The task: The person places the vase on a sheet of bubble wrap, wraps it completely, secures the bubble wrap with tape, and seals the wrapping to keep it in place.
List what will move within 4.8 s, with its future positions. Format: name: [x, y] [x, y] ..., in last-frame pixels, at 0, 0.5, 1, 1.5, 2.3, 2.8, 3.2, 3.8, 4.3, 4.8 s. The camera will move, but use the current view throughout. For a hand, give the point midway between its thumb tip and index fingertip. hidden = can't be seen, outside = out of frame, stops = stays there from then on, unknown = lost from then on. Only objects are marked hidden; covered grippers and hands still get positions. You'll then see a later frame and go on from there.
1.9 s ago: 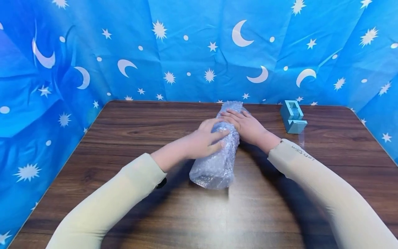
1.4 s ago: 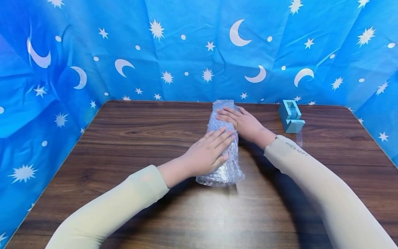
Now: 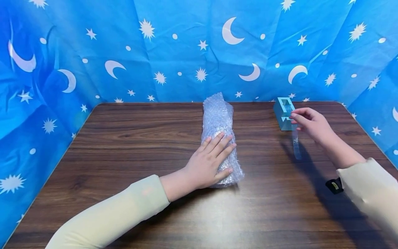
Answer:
strip of clear tape: [296, 143] [296, 141] [294, 137] [291, 134] [289, 135] [289, 134] [293, 136] [293, 126] [250, 117] [217, 120]
right hand: [279, 114] [291, 116] unknown

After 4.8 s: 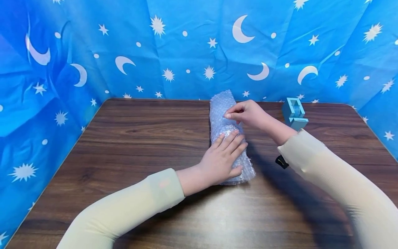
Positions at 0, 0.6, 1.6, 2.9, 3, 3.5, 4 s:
right hand: [218, 116] [214, 120] [210, 123] [224, 120] [224, 120] [224, 120] [228, 122]

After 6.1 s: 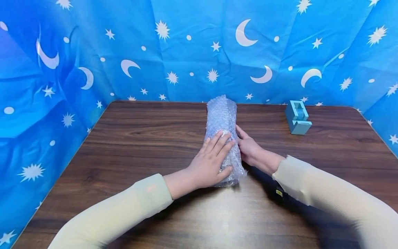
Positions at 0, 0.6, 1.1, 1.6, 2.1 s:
left hand: [223, 153] [226, 148] [204, 133] [206, 130] [207, 126]

